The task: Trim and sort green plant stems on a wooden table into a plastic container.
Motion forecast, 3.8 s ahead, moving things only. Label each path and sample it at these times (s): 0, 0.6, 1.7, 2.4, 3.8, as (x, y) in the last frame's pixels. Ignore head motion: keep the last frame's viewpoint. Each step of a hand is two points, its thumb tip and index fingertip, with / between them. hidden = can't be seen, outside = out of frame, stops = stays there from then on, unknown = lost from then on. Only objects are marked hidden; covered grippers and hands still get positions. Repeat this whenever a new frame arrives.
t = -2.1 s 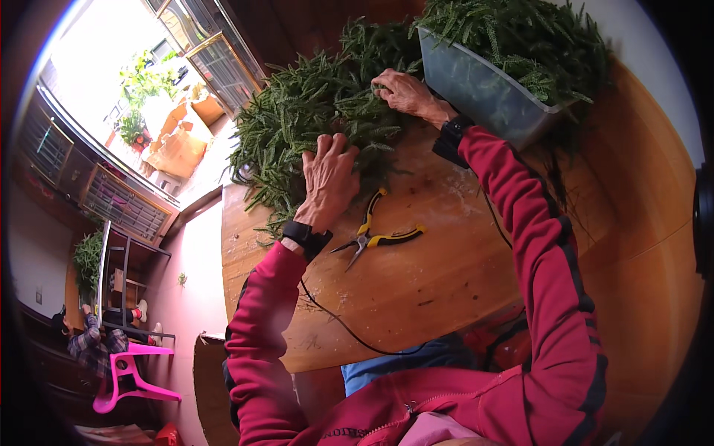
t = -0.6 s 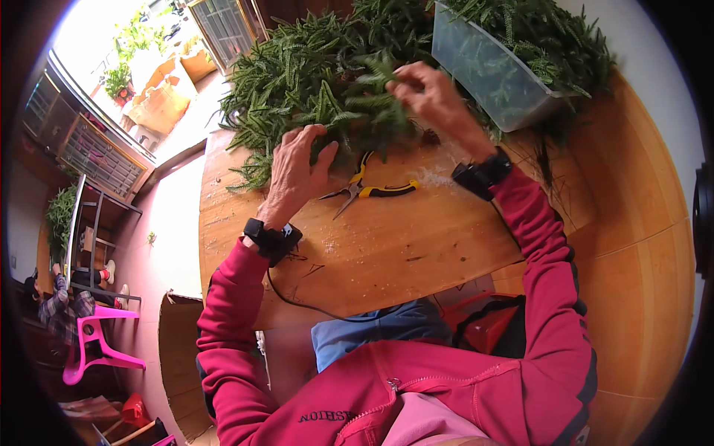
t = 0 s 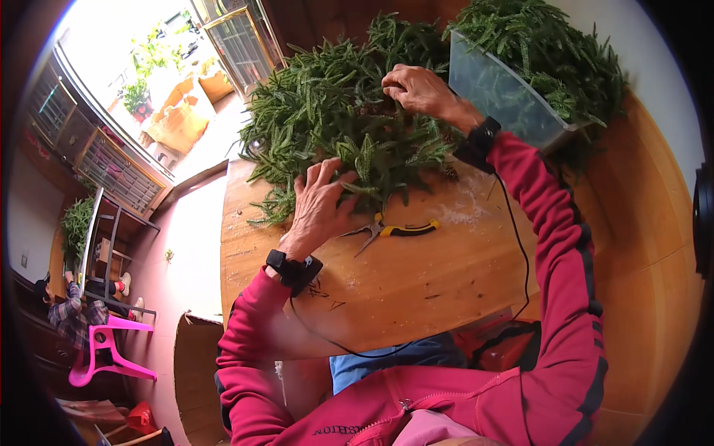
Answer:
green fir garland branch: (374, 159) (374, 178) (375, 170) (374, 163) (396, 171)
left hand: (353, 200)/(352, 170) (354, 219)/(359, 188) (355, 206)/(356, 182) (332, 180)/(334, 174) (374, 204)/(376, 196)
right hand: (388, 87)/(388, 83) (354, 50)/(353, 39) (378, 66)/(381, 69) (433, 110)/(428, 108) (440, 160)/(435, 149)

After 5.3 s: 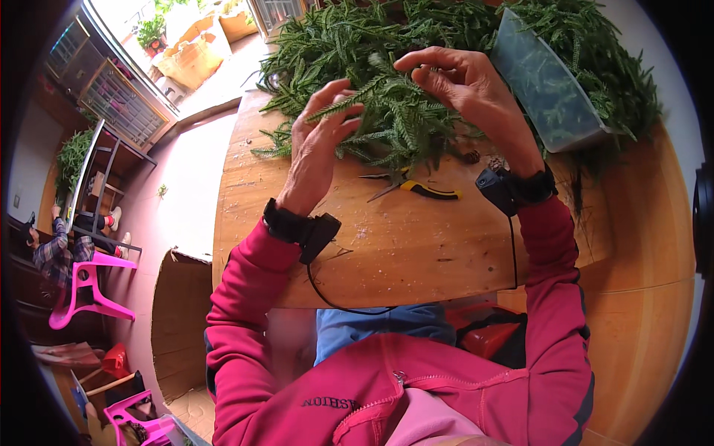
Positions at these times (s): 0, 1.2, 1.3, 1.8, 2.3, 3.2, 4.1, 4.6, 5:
green fir garland branch: (396, 106) (382, 109) (380, 106) (377, 103) (385, 112) (379, 106) (389, 121) stops
left hand: (343, 105)/(349, 83) (361, 107)/(362, 93) (356, 108)/(357, 93) (350, 114)/(350, 98) (355, 114)/(357, 95) (372, 115)/(370, 100) (360, 122)/(388, 124) (361, 124)/(387, 125) (365, 135)/(395, 127)
right hand: (414, 79)/(401, 68) (407, 100)/(388, 88) (413, 96)/(389, 83) (405, 84)/(388, 65) (392, 101)/(387, 80) (389, 99)/(390, 83) (395, 118)/(388, 105) (393, 117)/(389, 112) (392, 122)/(387, 121)

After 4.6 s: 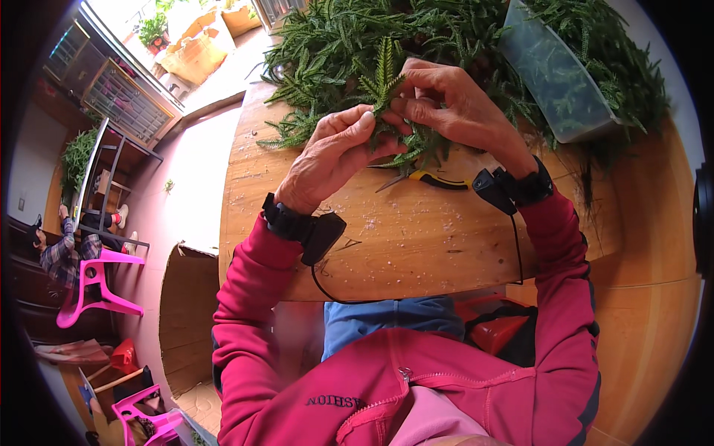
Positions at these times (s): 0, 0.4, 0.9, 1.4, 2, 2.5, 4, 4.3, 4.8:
green fir garland branch: (390, 106) (392, 111) (395, 117) (393, 111) (392, 116) (376, 115) (379, 120) (386, 125) (389, 126)
left hand: (366, 113)/(393, 113) (370, 124)/(401, 115) (375, 124)/(401, 120) (378, 120)/(397, 116) (360, 119)/(383, 113) (353, 120)/(362, 106) (355, 120)/(361, 111) (364, 125)/(372, 117) (370, 129)/(377, 120)
right hand: (399, 105)/(395, 100) (397, 110)/(393, 109) (393, 107)/(399, 108) (397, 102)/(398, 104) (394, 102)/(392, 101) (391, 108)/(392, 88) (399, 94)/(394, 74) (386, 112)/(382, 100) (390, 110)/(390, 107)

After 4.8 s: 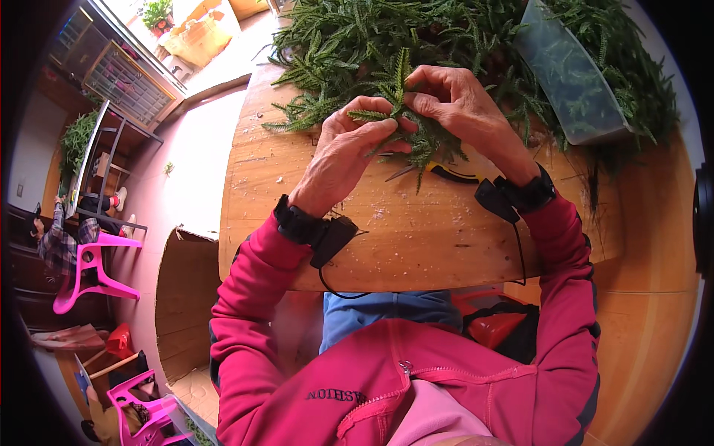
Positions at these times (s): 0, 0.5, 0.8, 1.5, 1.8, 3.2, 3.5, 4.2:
green fir garland branch: (404, 114) (406, 113) (407, 117) (397, 113) (400, 119) (402, 97) (409, 104) (403, 104)
small brown pine cone: hidden hidden hidden hidden hidden (487, 139) (518, 140) (438, 119)
left hand: (385, 115)/(392, 107) (383, 114)/(394, 104) (386, 118)/(397, 106) (369, 110)/(376, 103) (375, 112)/(384, 109) (371, 114)/(376, 101) (379, 117)/(385, 103) (381, 118)/(384, 104)
right hand: (406, 97)/(405, 95) (410, 91)/(409, 91) (409, 95)/(407, 92) (402, 99)/(401, 93) (405, 100)/(401, 90) (517, 137)/(519, 126) (523, 143)/(517, 123) (449, 124)/(429, 104)

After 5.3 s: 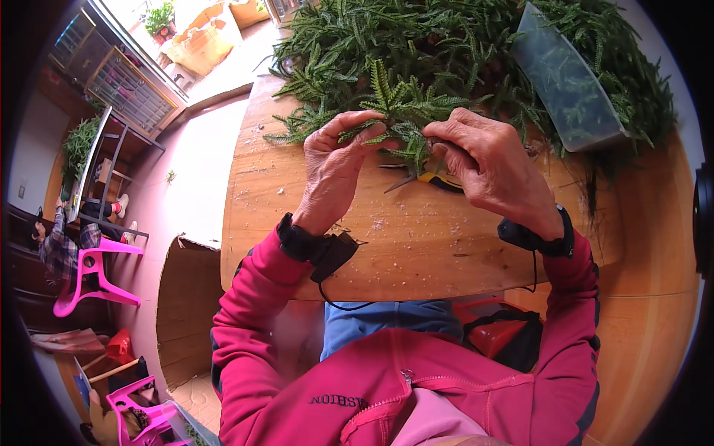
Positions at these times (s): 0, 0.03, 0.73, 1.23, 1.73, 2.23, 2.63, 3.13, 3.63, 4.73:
green fir garland branch: (396, 117) (396, 117) (399, 120) (396, 119) (396, 116) (409, 120) (426, 123) (421, 125) (420, 136) (422, 143)
left hand: (378, 129)/(380, 113) (377, 129)/(380, 114) (383, 138)/(387, 125) (384, 136)/(392, 124) (389, 131)/(398, 124) (403, 131)/(412, 126) (412, 135)/(418, 128) (407, 131)/(408, 123) (404, 132)/(404, 125) (408, 139)/(413, 133)
right hand: (445, 149)/(431, 132) (444, 149)/(430, 132) (437, 142)/(418, 125) (433, 138)/(410, 124) (430, 133)/(409, 119) (426, 114)/(417, 93) (426, 120)/(429, 110) (424, 122)/(425, 115) (435, 135)/(426, 126) (425, 136)/(422, 128)

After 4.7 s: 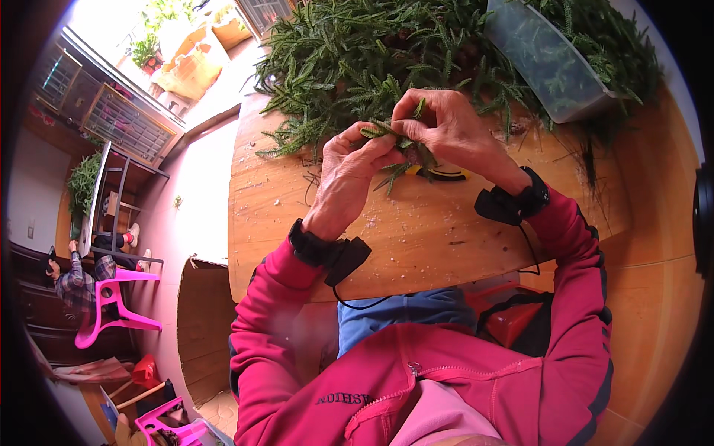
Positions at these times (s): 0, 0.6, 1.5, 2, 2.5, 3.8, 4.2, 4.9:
green fir garland branch: (402, 136) (409, 139) (411, 152) (413, 150) (405, 144) (402, 151) (405, 150) (406, 146)
left hand: (387, 135)/(391, 128) (402, 143)/(401, 132) (401, 147)/(402, 144) (408, 144)/(409, 137) (398, 142)/(398, 136) (399, 145)/(400, 145) (400, 147)/(400, 141) (399, 146)/(402, 137)
right hand: (404, 129)/(400, 122) (408, 120)/(409, 114) (403, 135)/(408, 133) (411, 129)/(411, 127) (413, 132)/(410, 126) (406, 139)/(408, 140) (400, 136)/(409, 141) (396, 128)/(408, 133)

